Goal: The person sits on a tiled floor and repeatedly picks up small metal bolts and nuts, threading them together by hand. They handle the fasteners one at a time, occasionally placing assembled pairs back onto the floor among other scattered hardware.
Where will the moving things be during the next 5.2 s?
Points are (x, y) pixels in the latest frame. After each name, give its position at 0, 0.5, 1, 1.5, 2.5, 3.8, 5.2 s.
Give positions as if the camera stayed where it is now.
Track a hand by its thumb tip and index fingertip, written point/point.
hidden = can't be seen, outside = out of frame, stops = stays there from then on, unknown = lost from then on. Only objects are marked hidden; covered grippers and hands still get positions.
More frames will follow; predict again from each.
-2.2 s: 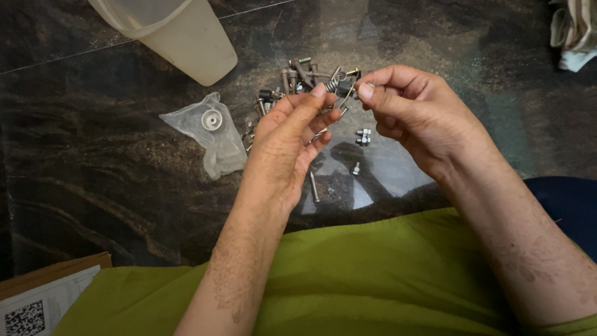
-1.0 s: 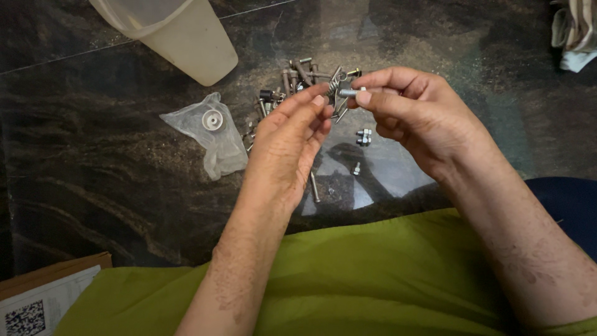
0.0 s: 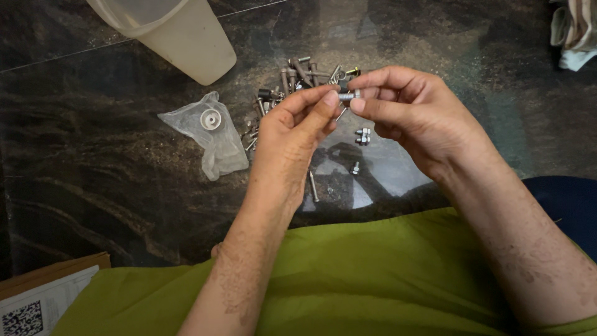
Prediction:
silver hex bolt: (349, 96) (347, 99) (347, 102) (343, 103) (365, 100) (348, 101) (352, 98)
silver hex nut: (336, 97) (335, 97) (336, 99) (335, 97) (358, 103) hidden (340, 100)
left hand: (330, 96)/(337, 89) (330, 97)/(336, 92) (331, 102)/(334, 103) (333, 99)/(334, 96) (358, 109)/(360, 100) (336, 99)/(341, 106) (341, 104)/(337, 91)
right hand: (357, 107)/(356, 90) (349, 117)/(350, 95) (349, 117)/(352, 98) (344, 112)/(347, 115) (373, 71)/(379, 128) (355, 101)/(353, 102) (354, 108)/(352, 96)

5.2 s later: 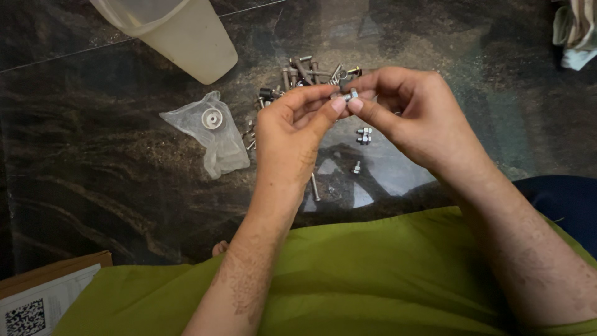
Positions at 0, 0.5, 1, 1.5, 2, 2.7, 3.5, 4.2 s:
right hand: (354, 106)/(352, 94) (355, 92)/(365, 124) (361, 82)/(355, 97) (349, 107)/(348, 84) (351, 101)/(352, 92) (358, 83)/(361, 105) (351, 95)/(360, 105) (349, 91)/(361, 113)

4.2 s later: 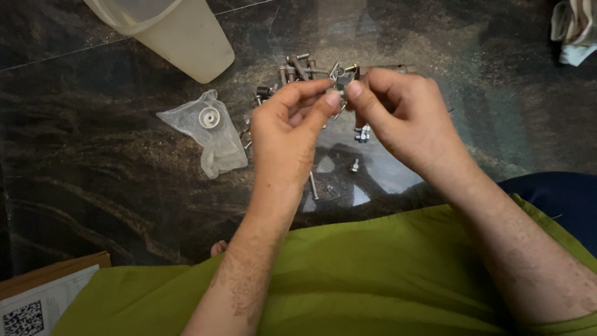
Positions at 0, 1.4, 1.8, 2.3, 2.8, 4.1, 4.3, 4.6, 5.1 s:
right hand: (346, 89)/(358, 112) (358, 80)/(354, 89) (344, 103)/(348, 85) (349, 92)/(356, 103) (350, 87)/(367, 110) (351, 92)/(360, 108) (352, 86)/(357, 109) (350, 85)/(353, 77) (347, 102)/(350, 91)

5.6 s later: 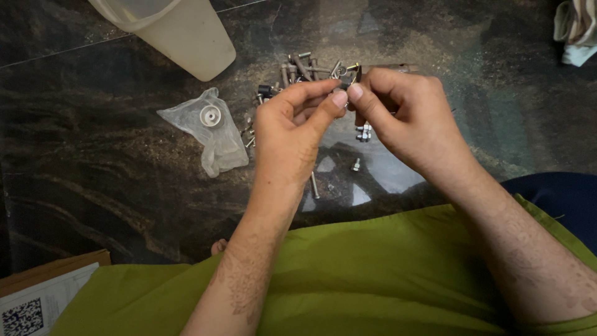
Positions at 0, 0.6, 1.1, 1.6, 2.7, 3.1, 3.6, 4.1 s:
right hand: (351, 92)/(363, 114) (348, 96)/(356, 82) (349, 99)/(350, 86) (349, 94)/(358, 103) (351, 97)/(352, 84) (352, 94)/(356, 92) (368, 82)/(362, 67) (354, 99)/(352, 86)

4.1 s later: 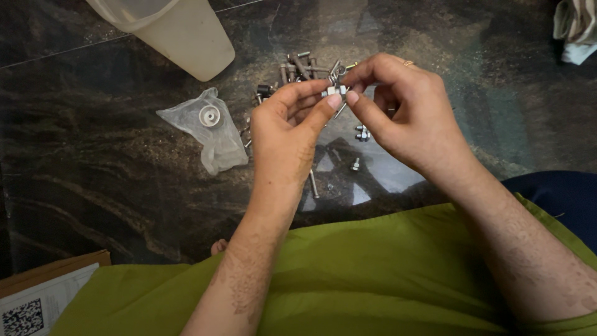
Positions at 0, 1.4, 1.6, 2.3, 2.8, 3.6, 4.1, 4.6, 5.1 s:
right hand: (352, 97)/(350, 85) (350, 99)/(350, 82) (349, 100)/(350, 83) (349, 98)/(348, 84) (350, 93)/(352, 86) (353, 82)/(358, 92) (348, 97)/(350, 83) (350, 93)/(355, 78) (352, 87)/(358, 94)

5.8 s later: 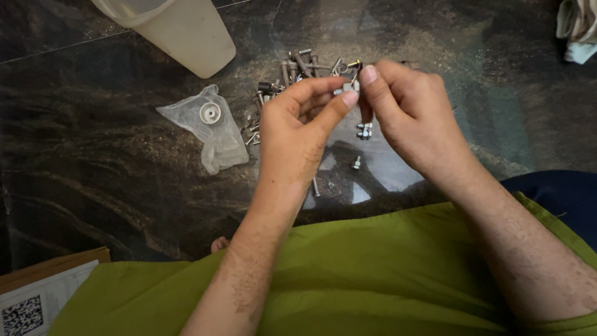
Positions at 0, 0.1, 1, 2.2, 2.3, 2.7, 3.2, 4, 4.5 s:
silver hex bolt: (354, 87) (347, 84) (347, 84) (350, 87) stops
left hand: (352, 98)/(345, 82) (347, 93)/(340, 78) (347, 94)/(340, 81) (343, 88)/(339, 84) (344, 94)/(340, 89) (342, 98)/(339, 88) (348, 96)/(343, 84) (339, 93)/(338, 88) (339, 90)/(341, 90)
right hand: (364, 74)/(364, 105) (361, 76)/(361, 75) (356, 86)/(361, 93) (346, 98)/(352, 80) (347, 96)/(354, 78) (351, 95)/(349, 78) (352, 90)/(356, 89) (348, 96)/(355, 81) (346, 96)/(346, 80)

